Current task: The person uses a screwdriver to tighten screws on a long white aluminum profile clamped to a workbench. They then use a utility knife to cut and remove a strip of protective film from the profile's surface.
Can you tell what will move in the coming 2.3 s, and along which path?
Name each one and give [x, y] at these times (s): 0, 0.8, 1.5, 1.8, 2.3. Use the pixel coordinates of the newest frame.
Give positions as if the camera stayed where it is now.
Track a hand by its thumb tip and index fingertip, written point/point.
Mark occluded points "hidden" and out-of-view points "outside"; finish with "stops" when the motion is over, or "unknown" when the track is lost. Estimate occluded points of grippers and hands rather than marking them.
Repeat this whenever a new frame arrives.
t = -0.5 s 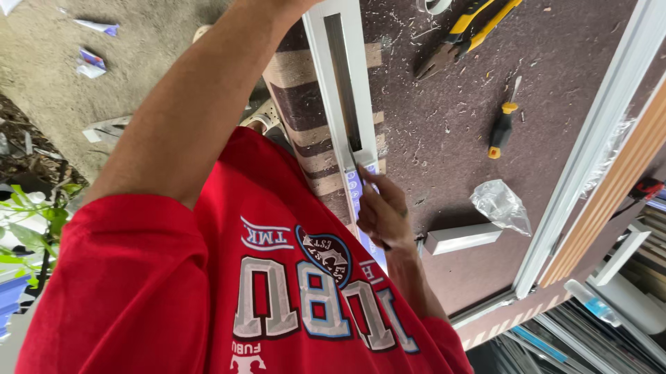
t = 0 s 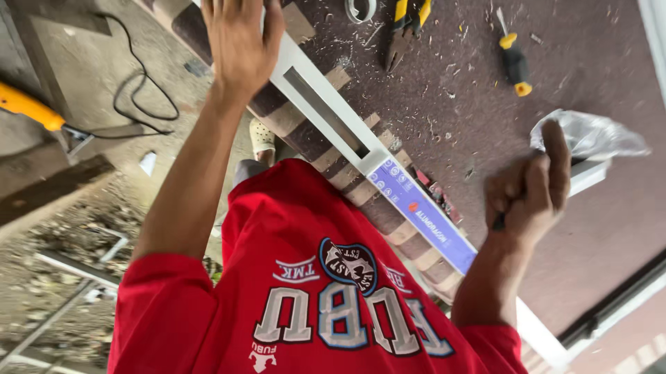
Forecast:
thin metal file with dark handle: [517, 195] [477, 207] [390, 158] [376, 118] [376, 146]
left hand: [275, 16]/outside [386, 241]/[400, 218] [283, 170]/[280, 156] [278, 181]/[273, 178] [271, 167]/[268, 166]
right hand: [533, 158]/[540, 129] [478, 211]/[490, 201] [393, 160]/[391, 148] [375, 131]/[377, 116] [373, 153]/[376, 138]

